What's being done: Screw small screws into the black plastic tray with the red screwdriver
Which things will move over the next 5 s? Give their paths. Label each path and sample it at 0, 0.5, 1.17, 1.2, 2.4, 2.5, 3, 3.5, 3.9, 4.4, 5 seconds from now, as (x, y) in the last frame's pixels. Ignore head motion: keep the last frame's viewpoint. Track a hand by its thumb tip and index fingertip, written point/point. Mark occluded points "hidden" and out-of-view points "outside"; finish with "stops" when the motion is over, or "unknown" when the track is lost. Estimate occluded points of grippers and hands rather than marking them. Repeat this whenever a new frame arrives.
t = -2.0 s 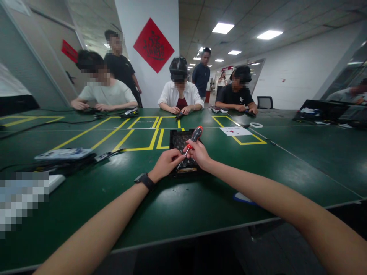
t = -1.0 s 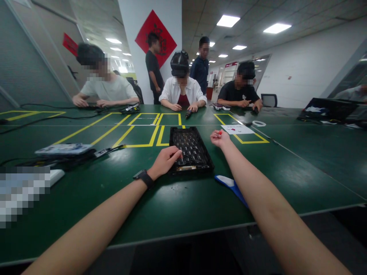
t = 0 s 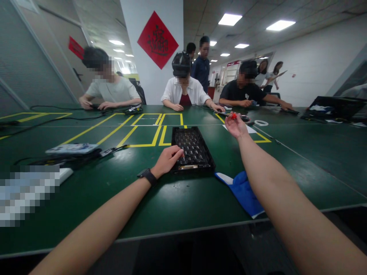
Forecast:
red and black screwdriver: (232, 116) (222, 114) (219, 122) (219, 121) (221, 128) (219, 125) (212, 127) (213, 125) (191, 132) (197, 133) (197, 135)
right hand: (239, 114)/(237, 114) (226, 112)/(223, 112) (221, 118)/(219, 120) (222, 116)/(219, 118) (226, 124)/(222, 126) (224, 122)/(220, 124) (216, 119)/(212, 124) (215, 120)/(212, 122) (192, 129)/(187, 130) (196, 135)/(191, 133) (195, 138)/(193, 135)

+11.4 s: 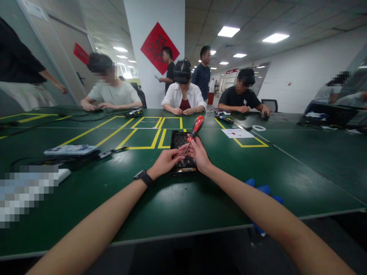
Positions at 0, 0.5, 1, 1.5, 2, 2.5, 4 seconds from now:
left hand: (185, 158)/(184, 158) (186, 161)/(183, 160) (187, 164)/(184, 159) (185, 159)/(184, 161) (187, 163)/(183, 159) (185, 159)/(185, 160) (183, 152)/(186, 146)

